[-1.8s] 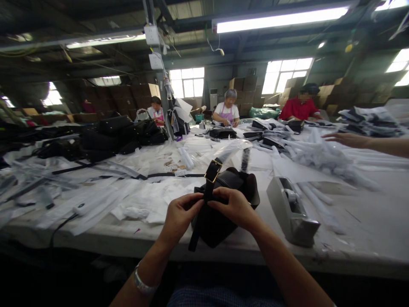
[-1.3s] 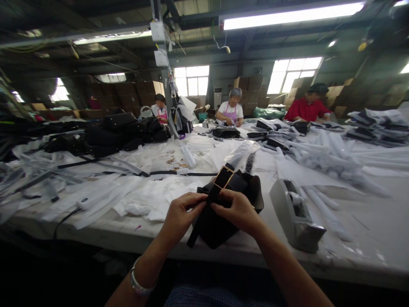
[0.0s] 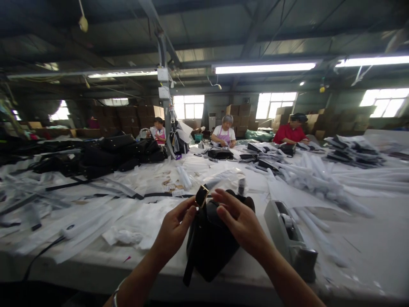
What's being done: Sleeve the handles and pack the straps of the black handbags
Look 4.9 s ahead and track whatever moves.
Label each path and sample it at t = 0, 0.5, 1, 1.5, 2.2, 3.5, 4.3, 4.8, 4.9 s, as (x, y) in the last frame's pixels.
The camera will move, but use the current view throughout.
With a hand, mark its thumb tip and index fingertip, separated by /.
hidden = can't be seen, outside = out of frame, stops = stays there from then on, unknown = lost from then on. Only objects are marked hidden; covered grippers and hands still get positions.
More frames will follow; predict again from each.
black handbag: (219, 237) (219, 245) (220, 249) (217, 248) (216, 245) (213, 242) (201, 270) (209, 255) (208, 255)
left hand: (198, 208)/(202, 198) (214, 200)/(219, 200) (217, 203)/(215, 200) (211, 220)/(210, 204) (207, 219)/(206, 210) (191, 244)/(186, 255) (193, 223)/(196, 230) (206, 224)/(204, 216) (205, 224)/(204, 217)
right hand: (216, 207)/(213, 192) (225, 178)/(217, 183) (222, 196)/(217, 203) (220, 190)/(216, 197) (211, 199)/(209, 200) (203, 231)/(198, 231) (193, 235)/(182, 220) (225, 140)/(218, 154) (232, 131)/(217, 140)

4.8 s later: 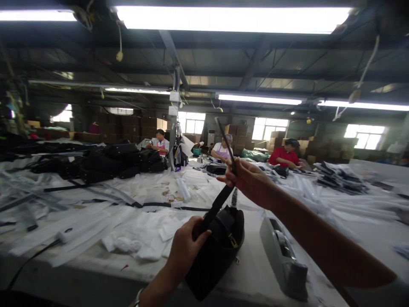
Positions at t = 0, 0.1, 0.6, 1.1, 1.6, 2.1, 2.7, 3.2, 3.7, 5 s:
black handbag: (216, 250) (215, 249) (212, 248) (213, 253) (212, 253) (213, 255) (211, 257) (210, 255) (209, 248) (218, 247)
left hand: (209, 230)/(207, 222) (209, 230)/(207, 224) (202, 231)/(199, 216) (205, 235)/(200, 215) (207, 240)/(203, 214) (206, 240)/(200, 213) (202, 236)/(196, 213) (192, 244)/(190, 233) (172, 271)/(173, 268) (195, 241)/(194, 239)
right hand: (235, 158)/(228, 167) (241, 153)/(229, 158) (220, 196)/(222, 202) (216, 219)/(221, 226) (211, 223)/(218, 230) (203, 228)/(210, 232) (202, 230)/(197, 218) (207, 235)/(204, 230) (210, 214)/(200, 202) (200, 241)/(200, 236)

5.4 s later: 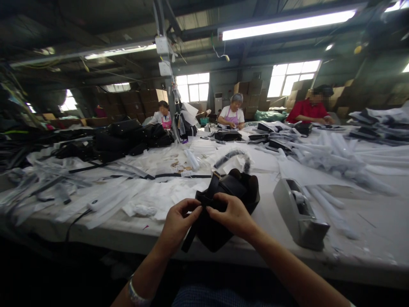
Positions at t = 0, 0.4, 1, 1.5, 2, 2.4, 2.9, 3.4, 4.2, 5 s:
black handbag: (227, 210) (226, 210) (223, 216) (223, 217) (223, 220) (223, 222) (223, 217) (221, 213) (231, 207) (232, 205)
left hand: (203, 207)/(202, 205) (205, 207)/(201, 207) (201, 168)/(206, 170) (219, 157)/(224, 157) (212, 191)/(216, 185) (213, 180)/(217, 186) (200, 179)/(213, 182) (215, 188)/(220, 185) (186, 204)/(189, 200) (184, 192)/(186, 192)
right hand: (209, 208)/(207, 202) (208, 208)/(208, 204) (211, 180)/(201, 179) (206, 179)/(198, 189) (234, 167)/(226, 166) (227, 163)/(221, 162) (246, 141)/(244, 143) (242, 148)/(230, 149) (233, 212)/(229, 200) unknown

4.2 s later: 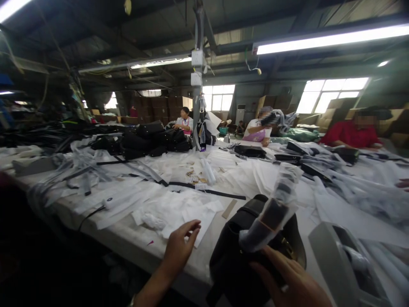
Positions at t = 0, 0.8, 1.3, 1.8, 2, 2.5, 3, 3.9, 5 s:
short translucent strap sleeve: hidden (191, 222) (219, 275) outside outside outside outside outside (213, 297)
left hand: (199, 229)/(202, 223) (197, 212)/(199, 212) (202, 302)/(210, 292) (202, 293)/(203, 290) outside/(200, 286) outside/(184, 285) outside/(189, 283) outside/(193, 278) (223, 265)/(224, 268)

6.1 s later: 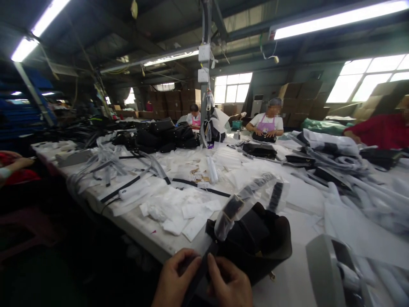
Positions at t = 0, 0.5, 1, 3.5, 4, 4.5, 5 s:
black handbag: (249, 243) (241, 245) (238, 242) (239, 250) (239, 244) stops
short translucent strap sleeve: (198, 275) (200, 263) (188, 287) (206, 261) (203, 262) (206, 265) (208, 271)
left hand: (201, 258)/(200, 260) (196, 271)/(209, 262) (172, 277)/(180, 269) (213, 266)/(207, 259) (210, 265)/(209, 262) (208, 265)/(209, 266) (207, 265)/(203, 289)
right hand: (207, 254)/(203, 269) (210, 252)/(201, 269) (208, 249)/(206, 275) outside (211, 259)/(210, 278) (211, 265)/(209, 274) (208, 267)/(210, 279)

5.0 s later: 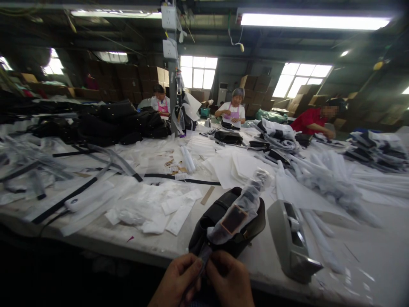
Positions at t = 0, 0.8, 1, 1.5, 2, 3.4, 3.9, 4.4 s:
black handbag: (228, 228) (228, 230) (227, 233) (228, 241) (224, 208) hidden hidden (231, 231)
short translucent strap sleeve: (203, 260) (202, 262) (196, 268) (200, 271) (170, 216) hidden hidden hidden
short translucent strap sleeve: (180, 216) (180, 216) (180, 216) (180, 216) (180, 216) (180, 216) (185, 215) (181, 282)
left hand: (203, 256)/(200, 278) (205, 259)/(205, 283) (194, 246)/(203, 260) (207, 256)/(210, 258) (176, 236)/(167, 215) (189, 204)/(187, 201) (183, 199)/(185, 200) (197, 247)/(195, 252)
right hand: (203, 257)/(204, 267) (206, 254)/(187, 257) (239, 236)/(231, 231) (257, 148)/(247, 155) (255, 82)/(263, 126) unknown

